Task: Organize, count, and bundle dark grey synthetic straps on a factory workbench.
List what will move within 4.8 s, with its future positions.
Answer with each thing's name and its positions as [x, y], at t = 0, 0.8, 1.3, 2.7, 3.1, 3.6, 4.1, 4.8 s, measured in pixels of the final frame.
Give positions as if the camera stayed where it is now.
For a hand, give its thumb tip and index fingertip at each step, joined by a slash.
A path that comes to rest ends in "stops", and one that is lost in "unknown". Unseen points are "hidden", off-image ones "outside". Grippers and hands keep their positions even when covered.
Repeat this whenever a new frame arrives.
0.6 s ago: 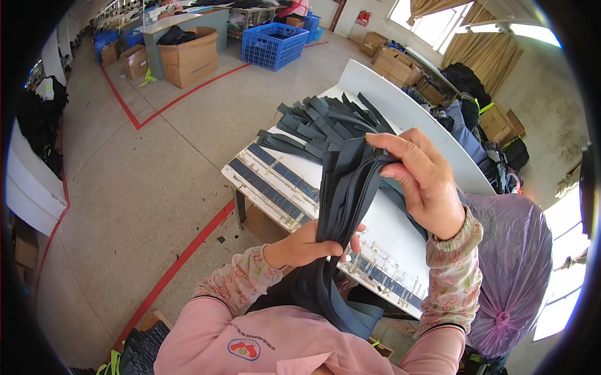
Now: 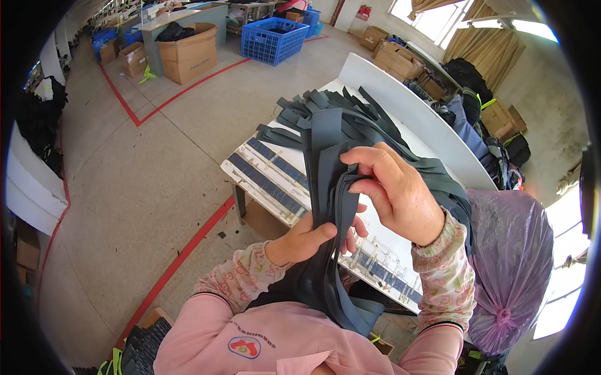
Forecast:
bundle of dark grey straps: [331, 217] [323, 220] [325, 220] [328, 220] [325, 220] [319, 222] [346, 228] [333, 232]
left hand: [333, 227]/[364, 209] [325, 224]/[353, 216] [328, 211]/[355, 208] [332, 227]/[360, 217] [324, 224]/[355, 217] [297, 223]/[344, 221] [334, 226]/[363, 223] [318, 220]/[365, 224]
right hand: [361, 189]/[353, 165] [350, 216]/[346, 190] [354, 207]/[357, 190] [364, 203]/[368, 162] [355, 217]/[340, 178] [342, 230]/[338, 200] [389, 196]/[401, 152] [358, 237]/[350, 211]

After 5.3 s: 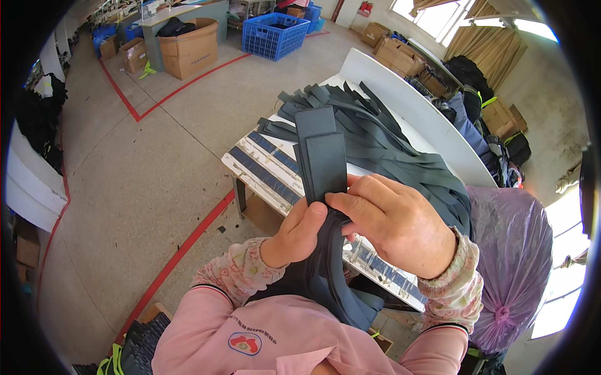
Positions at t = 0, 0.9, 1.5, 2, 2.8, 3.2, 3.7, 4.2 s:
bundle of dark grey straps: [331, 225] [340, 230] [336, 235] [335, 236] [337, 238] [341, 240] [337, 239] [351, 240]
left hand: [313, 204]/[353, 185] [330, 214]/[363, 202] [332, 225]/[363, 211] [348, 267]/[363, 247] [347, 268]/[363, 242] [350, 275]/[372, 247] [359, 268]/[366, 237] [357, 219]/[350, 216]
right hand: [355, 229]/[340, 201] [371, 211]/[372, 178] [369, 222]/[353, 178] [360, 238]/[333, 183] [372, 258]/[364, 142] [360, 250]/[338, 203] [348, 240]/[339, 204] [342, 252]/[346, 242]

